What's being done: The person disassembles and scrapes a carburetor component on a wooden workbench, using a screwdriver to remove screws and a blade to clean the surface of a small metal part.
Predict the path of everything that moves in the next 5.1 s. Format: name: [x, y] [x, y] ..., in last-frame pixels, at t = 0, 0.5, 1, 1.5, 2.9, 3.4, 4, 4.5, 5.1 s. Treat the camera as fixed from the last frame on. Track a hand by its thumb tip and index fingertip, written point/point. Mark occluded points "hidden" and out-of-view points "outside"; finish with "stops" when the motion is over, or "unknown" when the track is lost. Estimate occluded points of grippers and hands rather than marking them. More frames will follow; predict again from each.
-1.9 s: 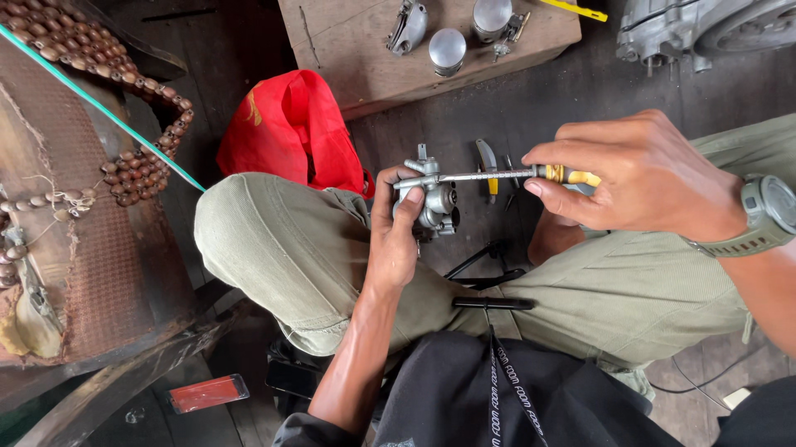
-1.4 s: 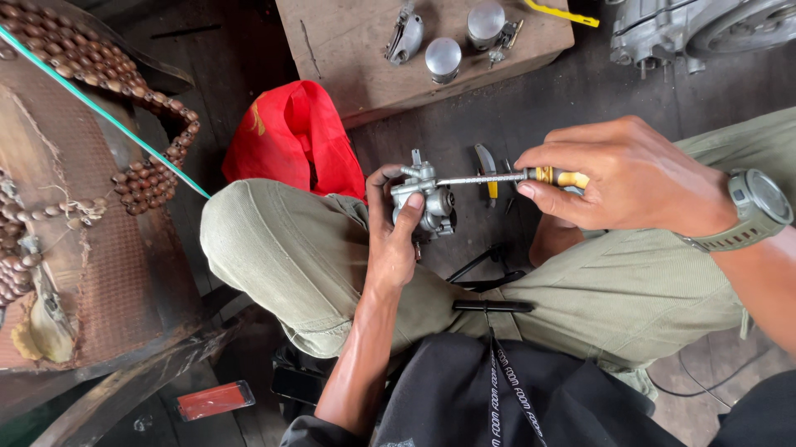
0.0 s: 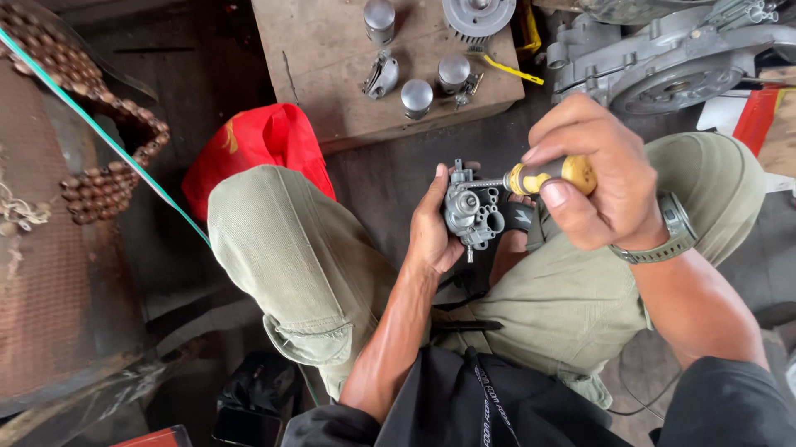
gray metal carburetor body: [471, 211] [478, 227] [481, 229] [487, 234] [492, 240] [497, 239] [473, 220] [435, 148] [404, 160]
screwdriver with yellow and black handle: [525, 179] [499, 196] [515, 192] [525, 189] [552, 202] [560, 203] [573, 151] [646, 45] hidden
left hand: [441, 166]/[477, 168] [451, 177]/[478, 186] [458, 182]/[491, 188] [469, 185]/[498, 193] [476, 191]/[504, 194] [477, 190]/[509, 191] [453, 172]/[479, 171] [407, 97]/[441, 93] [357, 110]/[408, 104]
right hand: [551, 179]/[535, 155] [505, 183]/[510, 166] [523, 175]/[524, 172] [551, 160]/[558, 159] [562, 195]/[546, 204] [576, 190]/[561, 196] [517, 160]/[526, 132] [611, 2]/outside [395, 164]/[406, 157]

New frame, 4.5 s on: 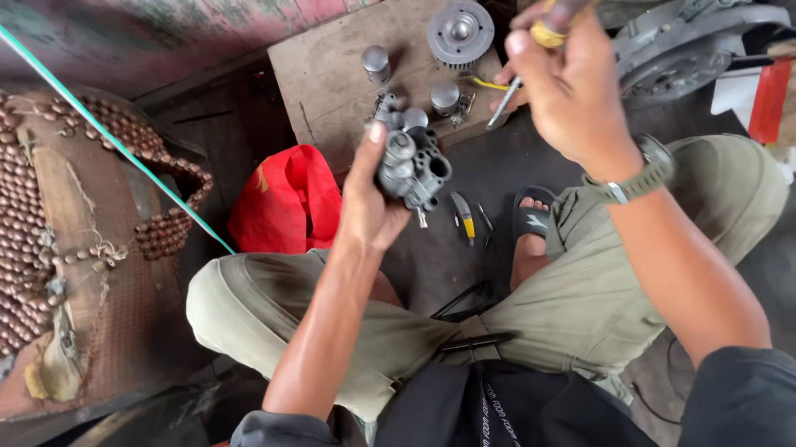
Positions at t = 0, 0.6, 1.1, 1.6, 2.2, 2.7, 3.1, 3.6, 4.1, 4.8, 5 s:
gray metal carburetor body: [409, 161] [385, 174] [361, 163] [375, 161] [373, 153] [377, 153] [373, 152] [388, 135] [395, 115] [365, 117] [366, 130]
screwdriver with yellow and black handle: [532, 56] hidden hidden [429, 224] stops
small rectangular metal throttle slide: [464, 106] [464, 106] [464, 106] [464, 106] [464, 100] [464, 100] [465, 98] [468, 96] [486, 84] [546, 46] [553, 47]
small metal carburetor fitting: [456, 119] [456, 119] [456, 119] [456, 119] [460, 115] [463, 122] [473, 110] [468, 104] [488, 95] [557, 65] [566, 65]
left hand: [375, 124]/[411, 115] [343, 140]/[385, 129] [312, 137]/[366, 128] [330, 135]/[376, 127] [324, 130]/[367, 119] [330, 127]/[372, 117] [325, 131]/[373, 119] [383, 140]/[384, 110] [361, 107]/[400, 89] [349, 98]/[349, 102] [355, 114]/[348, 118]
right hand: [524, 23]/[525, 11] [405, 183]/[415, 175] [424, 225]/[437, 197] [452, 148]/[453, 166] [451, 117]/[467, 111] [457, 123]/[465, 119] [469, 109]/[474, 107] [469, 102]/[472, 97] [478, 14]/[480, 7] [568, 56]/[566, 45] [576, 55]/[574, 45]

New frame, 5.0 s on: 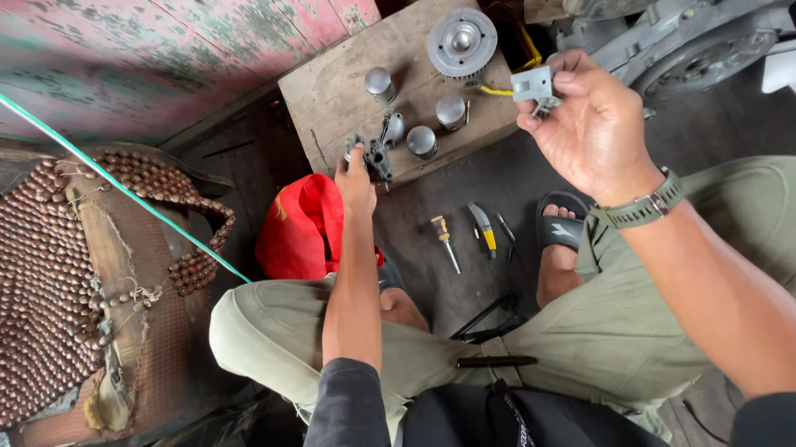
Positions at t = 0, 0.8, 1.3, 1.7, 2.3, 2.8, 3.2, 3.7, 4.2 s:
gray metal carburetor body: [369, 159] [363, 158] [353, 156] stops
small rectangular metal throttle slide: hidden hidden hidden [348, 45] outside outside outside [179, 35] outside
small metal carburetor fitting: [546, 106] [503, 83] [518, 99] [496, 102] [481, 104] [475, 104] [475, 104] [475, 104] hidden
yellow-handled wire brush: [499, 92] [499, 92] [499, 92] [499, 92] [499, 92] [496, 86] [475, 71] [433, 21] [422, 75]
left hand: [358, 145]/[353, 147] [352, 155]/[348, 163] [495, 110]/[475, 43] [418, 114]/[397, 79] [394, 111]/[378, 84] [402, 127]/[390, 97] [391, 138]/[380, 110] [396, 135]/[380, 104] [414, 136]/[393, 101]
right hand: [563, 85]/[560, 75] [528, 80]/[520, 75] [508, 80]/[514, 83] [482, 48]/[471, 59] [478, 116]/[482, 91] [511, 106]/[510, 84] [485, 83]/[498, 75] [476, 57]/[461, 57] [449, 103]/[438, 103]

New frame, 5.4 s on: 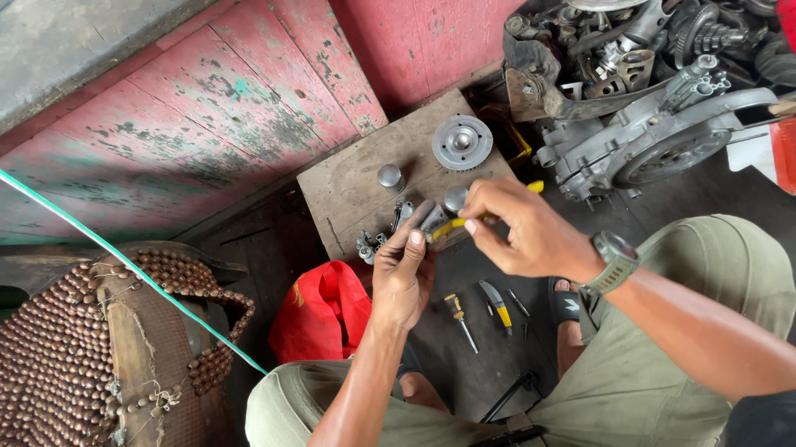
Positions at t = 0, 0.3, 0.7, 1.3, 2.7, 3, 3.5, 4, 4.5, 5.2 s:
yellow-handled wire brush: [480, 212] [483, 214] [478, 218] [464, 224] [450, 227] [448, 228] [449, 237] [454, 228] [457, 223] [461, 217]
left hand: [423, 230]/[428, 201] [424, 234]/[429, 204] [422, 240]/[426, 213] stops

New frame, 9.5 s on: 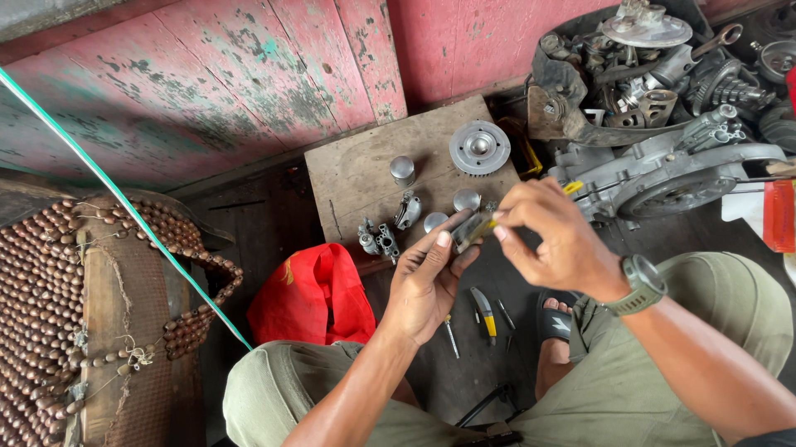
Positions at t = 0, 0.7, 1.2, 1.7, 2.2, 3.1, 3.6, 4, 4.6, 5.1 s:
yellow-handled wire brush: [521, 210] [519, 212] [526, 209] [527, 210] [530, 212] [539, 204] [528, 221] [533, 214] [560, 188] [550, 197]
left hand: [446, 236]/[463, 213] [449, 235]/[464, 211] [450, 234]/[464, 209] [449, 233]/[464, 210] [448, 233]/[463, 210] [448, 235]/[461, 213] [450, 234]/[459, 211] [447, 233]/[459, 212] [442, 234]/[462, 210] [464, 251]/[445, 206]
right hand: [500, 227]/[503, 231] [499, 229]/[504, 235] [504, 223]/[511, 228] [500, 228]/[507, 234] [505, 226]/[510, 234] [506, 215]/[523, 229] [496, 232]/[508, 245] [500, 227]/[508, 236] [529, 188]/[533, 195] [521, 196]/[519, 193]

